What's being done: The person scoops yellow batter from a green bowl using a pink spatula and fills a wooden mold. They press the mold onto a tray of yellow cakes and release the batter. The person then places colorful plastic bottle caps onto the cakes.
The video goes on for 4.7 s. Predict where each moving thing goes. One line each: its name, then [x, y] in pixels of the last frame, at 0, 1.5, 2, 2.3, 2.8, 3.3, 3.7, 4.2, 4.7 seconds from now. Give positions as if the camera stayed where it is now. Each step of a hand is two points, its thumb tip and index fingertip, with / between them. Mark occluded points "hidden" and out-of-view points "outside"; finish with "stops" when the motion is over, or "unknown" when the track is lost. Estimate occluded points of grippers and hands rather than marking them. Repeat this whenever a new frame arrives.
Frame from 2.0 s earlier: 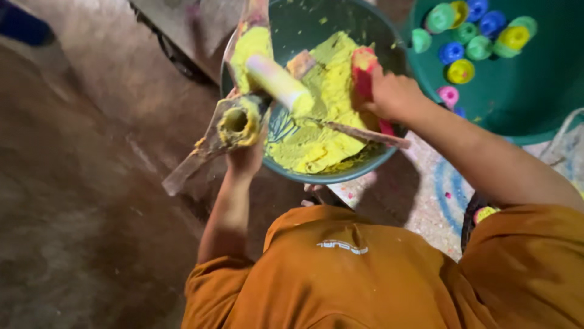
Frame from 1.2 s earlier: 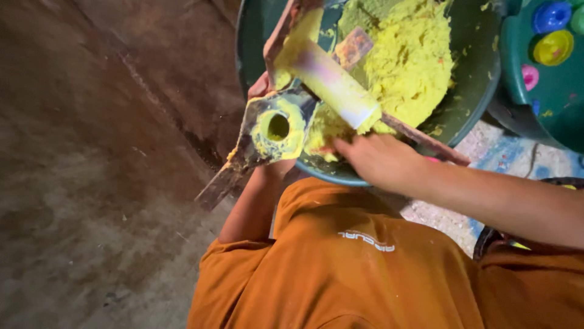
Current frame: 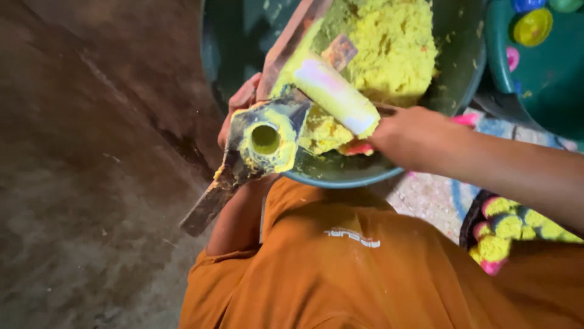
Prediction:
wooden dough press with brass nozzle: [270, 123] [254, 111] [265, 100] [265, 101] [272, 102] [269, 96] [290, 66] [371, 108] [363, 124]
pink plastic spatula: [411, 135] [470, 96] stops
wooden spatula: [385, 108] [370, 114] [410, 128] [406, 107] [381, 113] [350, 145] [476, 144] [524, 151] outside
left hand: [271, 106]/[257, 79] [275, 104]/[251, 77] [283, 96]/[263, 67] [283, 94]/[266, 68] [288, 98]/[267, 70] [286, 90]/[269, 64] [317, 70]/[298, 24] [379, 124]/[398, 83] [374, 142]/[386, 97]
right hand: [372, 140]/[383, 150] [372, 123]/[387, 106] [446, 154]/[446, 139] [413, 118]/[405, 106] [406, 124]/[386, 99] [376, 164]/[349, 142] [509, 177]/[490, 141] [462, 159]/[452, 137] outside

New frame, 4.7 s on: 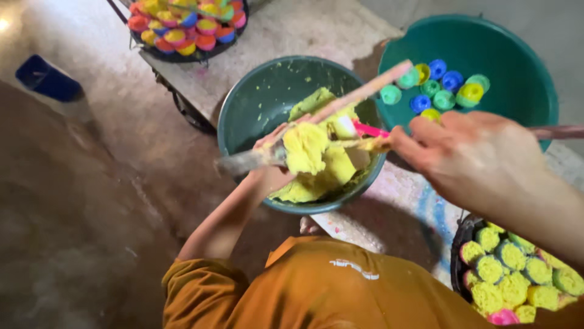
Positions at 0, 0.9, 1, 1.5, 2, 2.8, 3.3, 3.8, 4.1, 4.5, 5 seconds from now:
wooden dough press with brass nozzle: [299, 142] [280, 138] [291, 142] [301, 141] [291, 136] [262, 86] [254, 62] [399, 176] [503, 268] outside outside
wooden spatula: [429, 140] [408, 162] [410, 150] [382, 165] [412, 148] [315, 150] [311, 134] [314, 139] stops
left hand: [309, 154]/[309, 123] [290, 148]/[293, 132] [292, 145]/[292, 129] [308, 133]/[312, 108] [295, 136]/[289, 95] [272, 85]/[243, 45] [265, 81]/[227, 36] [360, 213]/[377, 201] [448, 251]/[457, 236] outside [521, 230]/outside
right hand: [421, 153]/[403, 137] [398, 164]/[389, 149] [390, 156]/[378, 135] [338, 152]/[328, 128] [380, 155]/[363, 140] [319, 161]/[312, 146] [317, 152]/[314, 148] [491, 161]/[459, 110] [583, 310]/outside outside outside

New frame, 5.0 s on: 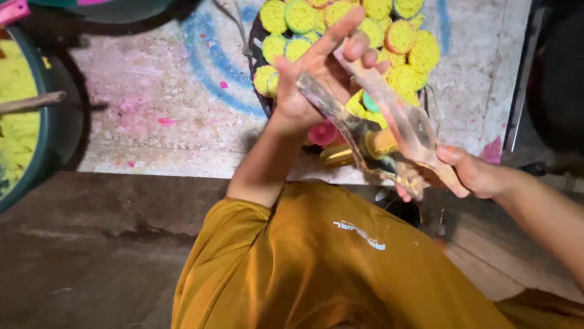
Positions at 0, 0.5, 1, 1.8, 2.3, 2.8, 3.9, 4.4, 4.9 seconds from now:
wooden dough press with brass nozzle: [391, 137] [354, 110] [345, 112] [350, 98] [365, 102] [458, 65] [422, 71] [423, 69] [437, 67]
left hand: [271, 53]/[355, 18] [258, 50]/[275, 49] [254, 49]/[270, 51] [258, 27]/[274, 35] [296, 87]/[302, 89] [335, 131]/[321, 113] [374, 1]/[378, 14] outside/[376, 11] [406, 19]/[404, 18]
right hand: [435, 145]/[396, 168] [391, 122]/[388, 155] [380, 125]/[382, 156] [380, 111]/[391, 144] [406, 120]/[376, 137] [509, 96]/[439, 107] [452, 87]/[449, 121] [450, 81]/[449, 108] [473, 85]/[457, 114]

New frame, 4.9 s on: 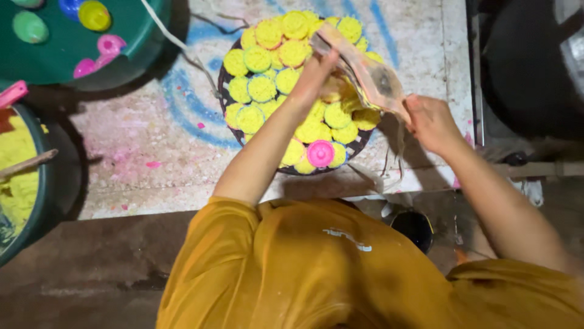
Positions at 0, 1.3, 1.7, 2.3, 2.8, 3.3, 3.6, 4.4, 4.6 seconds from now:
wooden dough press with brass nozzle: [376, 84] [122, 277] outside outside outside outside outside outside outside
wooden spatula: [26, 164] [26, 164] [26, 164] [86, 153] [72, 121] [40, 140] [5, 126] [55, 154] [21, 153]
left hand: [336, 49]/[341, 47] [129, 286]/[153, 253] outside/[16, 318] outside outside outside outside outside outside
right hand: [408, 96]/[407, 122] [154, 284]/[134, 218] outside/[51, 311] outside outside/[10, 152] outside outside outside outside

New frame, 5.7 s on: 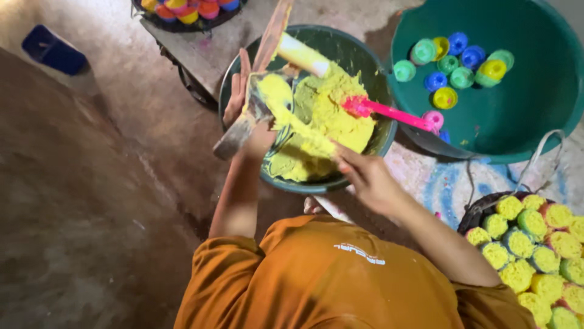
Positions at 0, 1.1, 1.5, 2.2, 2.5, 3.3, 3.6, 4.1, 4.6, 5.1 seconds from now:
wooden dough press with brass nozzle: [267, 91] [489, 225] outside outside outside outside outside outside outside outside
wooden spatula: [336, 154] [320, 144] stops
small pink cake cup: [524, 322] [524, 322] [524, 322] [524, 322] [524, 322] [524, 322] [524, 322] [507, 323] [516, 321] outside
left hand: [275, 93]/[278, 69] [427, 244]/[456, 219] outside/[554, 320] outside outside [553, 273]/[545, 275] [516, 291]/[556, 285] [483, 313]/[493, 316] [496, 316]/[501, 316] outside
right hand: [345, 164]/[338, 141] outside outside outside outside outside outside outside outside outside

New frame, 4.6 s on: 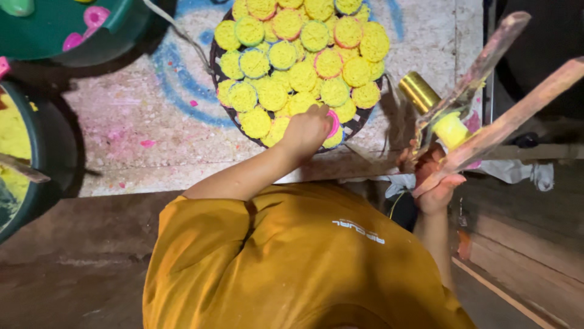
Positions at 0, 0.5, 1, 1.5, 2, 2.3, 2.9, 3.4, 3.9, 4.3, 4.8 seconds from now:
wooden dough press with brass nozzle: [452, 131] [377, 143] [375, 120] [369, 116] [372, 109] [374, 105] [380, 106] [436, 92] [405, 98] [400, 91] [400, 91]
small pink cake cup: [328, 123] [319, 122] [319, 122] [319, 122] [319, 122] [319, 122] [319, 122] [319, 122] [319, 122] [286, 127] [257, 141]
left hand: [320, 131]/[323, 128] [309, 44]/[367, 32] [304, 38]/[324, 47] [303, 33]/[322, 42] [310, 19]/[323, 31] [312, 15]/[326, 27] [319, 84]/[330, 79] [270, 153]/[274, 124] [213, 150]/[214, 122] [162, 144]/[165, 116] [83, 126]/[75, 92]
right hand: [467, 181]/[422, 142] [415, 147]/[384, 170] [405, 136]/[393, 158] [398, 129]/[391, 161] [398, 121]/[392, 151] [400, 117]/[398, 147] [407, 134]/[391, 142] [425, 121]/[426, 126] [365, 125]/[398, 107] [291, 136]/[310, 106] [257, 114]/[288, 74]

